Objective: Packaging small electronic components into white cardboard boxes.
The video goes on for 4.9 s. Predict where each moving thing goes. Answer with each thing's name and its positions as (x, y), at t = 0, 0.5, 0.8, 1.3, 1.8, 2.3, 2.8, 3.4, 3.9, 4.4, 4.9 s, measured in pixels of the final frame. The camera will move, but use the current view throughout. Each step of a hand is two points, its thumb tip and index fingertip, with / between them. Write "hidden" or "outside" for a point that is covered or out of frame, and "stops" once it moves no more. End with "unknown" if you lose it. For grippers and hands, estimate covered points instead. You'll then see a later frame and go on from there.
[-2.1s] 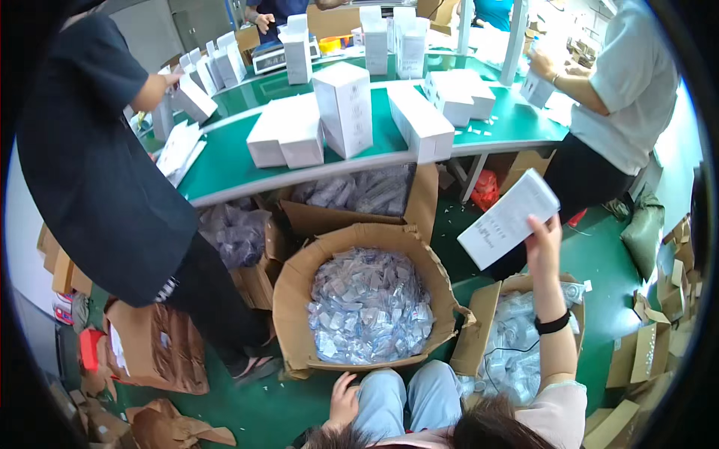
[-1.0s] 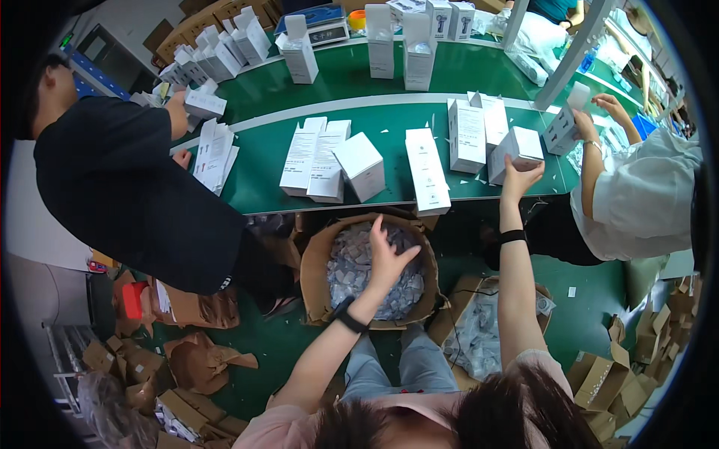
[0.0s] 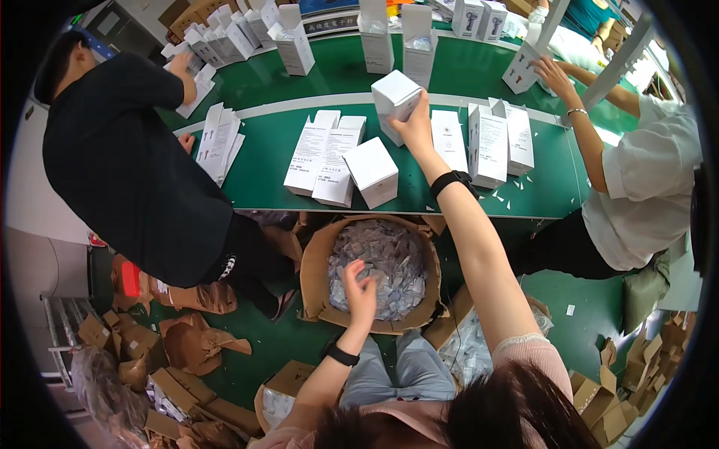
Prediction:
white product box: (448, 140) (448, 140) (446, 152) (439, 240) (368, 290) stops
white product box: (488, 147) (488, 147) (480, 140) (491, 137) (422, 258) (397, 268) stops
white product box: (309, 156) (309, 156) (309, 156) (309, 156) (309, 156) (306, 172) (331, 274) (344, 280) stops
white product box: (338, 163) (338, 163) (338, 163) (338, 163) (338, 163) (335, 167) (355, 265) (388, 296) (385, 292) (379, 271) (399, 291)
left hand: (376, 278)/(365, 263) (335, 234)/(323, 220) (444, 174)/(427, 154) (439, 270)/(425, 247) (306, 224)/(279, 214) (306, 196)/(289, 188) (341, 311)/(317, 297) (358, 360)/(357, 346) (394, 283)/(389, 260) (363, 277)/(377, 267) (386, 287)/(396, 277)
right hand: (388, 115)/(423, 84) (511, 140)/(524, 127) (460, 142)/(470, 136) (483, 148)/(498, 130) (436, 281)/(445, 259) (333, 203)/(347, 185) (365, 319)/(375, 305) (423, 428)/(424, 426) (459, 358)/(461, 353) (459, 334)/(460, 328) (459, 337)/(462, 330)

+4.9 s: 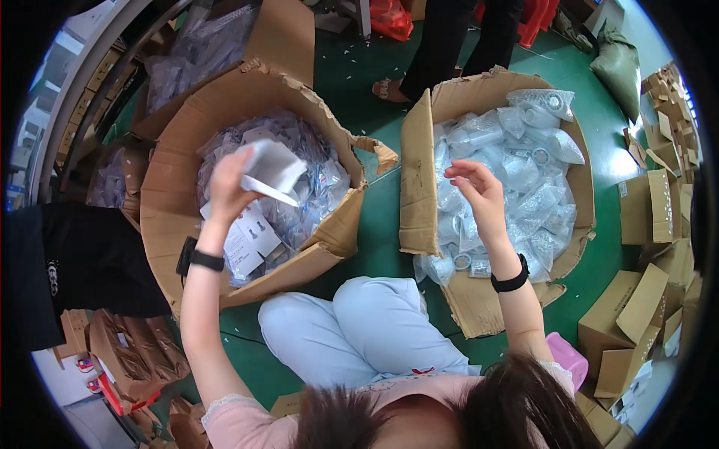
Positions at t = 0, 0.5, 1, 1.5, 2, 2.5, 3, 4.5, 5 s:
white product box: (270, 172) (406, 192) (412, 208) (386, 242) (401, 247) (401, 246) (375, 295) (359, 263) (356, 277)
bubble-wrapped device: hidden hidden hidden (496, 188) (517, 190) (427, 193) (390, 288) (366, 246) (363, 246)
small clear accessory bag: hidden hidden hidden hidden hidden hidden hidden (404, 207) (361, 266)
left hand: (262, 192)/(257, 156) (370, 190)/(337, 136) (419, 241)/(375, 160) (377, 296)/(366, 227) (409, 256)/(388, 209) (424, 259)/(382, 228) (399, 327)/(352, 306) (365, 275)/(345, 263) (333, 257)/(333, 255)
right hand: (456, 180)/(452, 163) (426, 239)/(416, 158) (490, 154)/(494, 142) (492, 174)/(494, 157) (538, 171)/(535, 129) (445, 176)/(454, 139) (359, 127)/(348, 121) (413, 229)/(408, 185) (390, 276)/(380, 259)

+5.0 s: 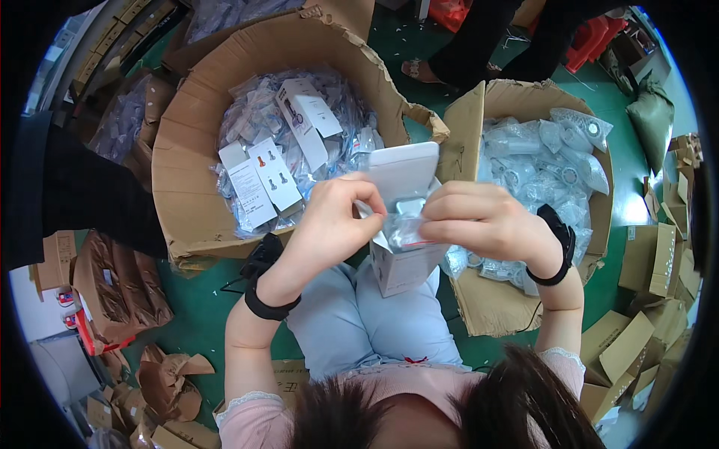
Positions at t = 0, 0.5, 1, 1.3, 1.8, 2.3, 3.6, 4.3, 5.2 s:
white product box: (404, 241) (401, 233) (406, 228) (412, 215) (402, 247) (398, 241) (407, 237) (404, 238) (401, 243)
bubble-wrapped device: (408, 213) (410, 205) (410, 206) (413, 201) (405, 234) (405, 232) hidden hidden hidden
small clear accessory bag: (409, 232) (402, 230) (412, 229) (415, 225) (401, 265) (406, 255) hidden hidden hidden
left hand: (374, 218)/(373, 216) (378, 217)/(377, 215) (372, 222)/(371, 206) (397, 248)/(365, 183) (405, 286)/(352, 230) (405, 282)/(389, 230) (402, 239)/(395, 185) (398, 214)/(395, 176) (396, 268)/(408, 216)
right hand: (436, 249)/(433, 228) (424, 279)/(414, 238) (437, 243)/(444, 167) (418, 250)/(428, 178) (427, 285)/(442, 202) (417, 286)/(420, 225) (417, 249)/(416, 211) (409, 269)/(428, 185) (396, 281)/(408, 196)

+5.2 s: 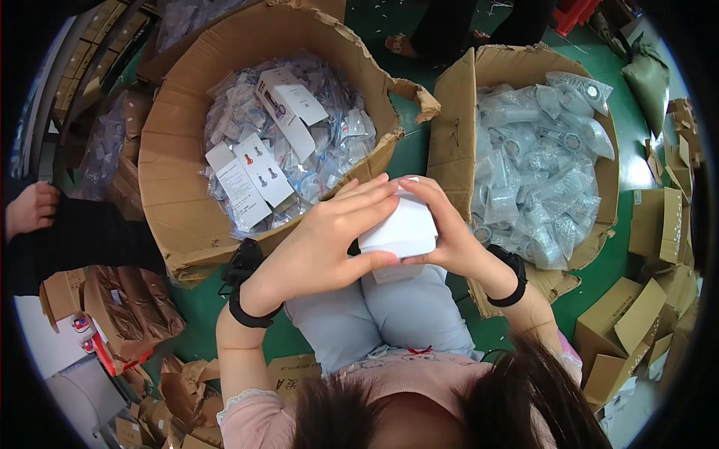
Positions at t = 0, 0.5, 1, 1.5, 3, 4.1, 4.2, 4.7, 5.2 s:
white product box: (290, 104) (290, 104) (290, 104) (290, 104) (292, 102) (402, 167) (461, 223) (463, 182) (440, 244)
white product box: (398, 232) (401, 225) (405, 218) (403, 222) (543, 181) (500, 120) stops
left hand: (394, 261)/(402, 203) (387, 241)/(413, 204) (403, 239)/(412, 203) (404, 235)/(404, 215) (290, 142)/(307, 112) (290, 118)/(297, 87) (411, 192)/(419, 157) (476, 236)/(431, 137) (418, 267)/(412, 191)
right hand: (397, 272)/(400, 180) (396, 263)/(401, 189) (409, 250)/(421, 221) (432, 226)/(432, 213) (580, 179)/(577, 160) (528, 155)/(518, 119) (524, 226)/(495, 143) (469, 241)/(533, 186) (465, 148)/(478, 146)

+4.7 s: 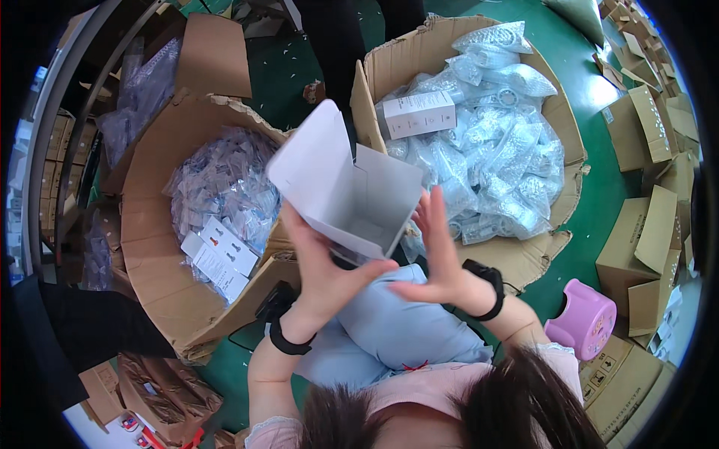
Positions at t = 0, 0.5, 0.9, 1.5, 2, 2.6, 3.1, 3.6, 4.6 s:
white product box: (362, 208) (351, 279) (333, 273) (334, 264) (325, 268) (312, 327) (303, 314) (289, 290) (291, 304)
bubble-wrapped device: hidden (424, 179) (431, 188) (493, 132) (371, 200) (323, 321) (310, 308) (300, 282) (297, 269)
small clear accessory bag: hidden hidden hidden hidden hidden hidden hidden (242, 118) (296, 299)
left hand: (388, 256)/(306, 185) (345, 302)/(308, 239) (349, 302)/(308, 244) (356, 281)/(301, 240) (369, 311)/(299, 281) (343, 354)/(277, 328) (333, 346)/(271, 324) (302, 317)/(279, 278) (282, 272)/(267, 270)
right hand: (395, 259)/(438, 178) (405, 155)/(418, 146) (417, 192)/(422, 170) (513, 117)/(509, 74) (379, 240)/(398, 89) (256, 149)/(249, 142) (314, 187)/(312, 185) (270, 117)/(260, 89) (359, 300)/(344, 294)

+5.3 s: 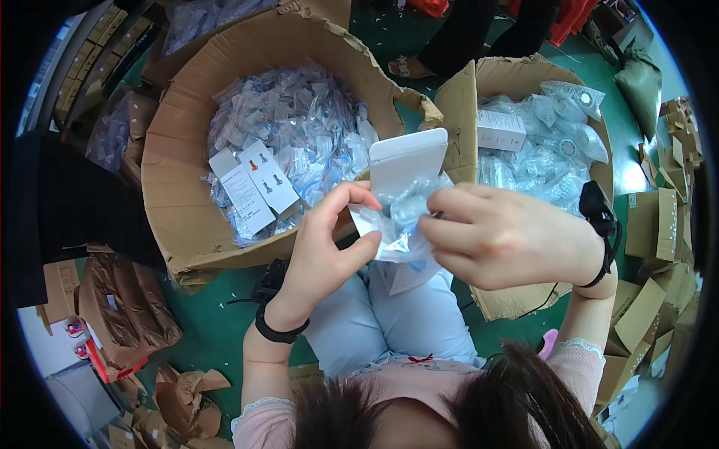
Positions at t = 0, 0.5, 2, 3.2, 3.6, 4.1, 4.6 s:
white product box: (406, 241) (406, 242) (417, 232) (418, 245) stops
small clear accessory bag: (402, 239) (404, 247) (417, 243) hidden hidden hidden hidden
left hand: (374, 236)/(375, 208) (376, 238)/(386, 218) (415, 272)/(373, 205) (410, 244)/(417, 207) (400, 247)/(410, 217) (414, 280)/(430, 230) (407, 255)/(427, 219)
right hand: (461, 250)/(454, 238) (437, 281)/(425, 259) (424, 279)/(410, 224) (428, 298)/(454, 175) (421, 278)/(434, 186) (423, 284)/(430, 182) (408, 271)/(416, 191)

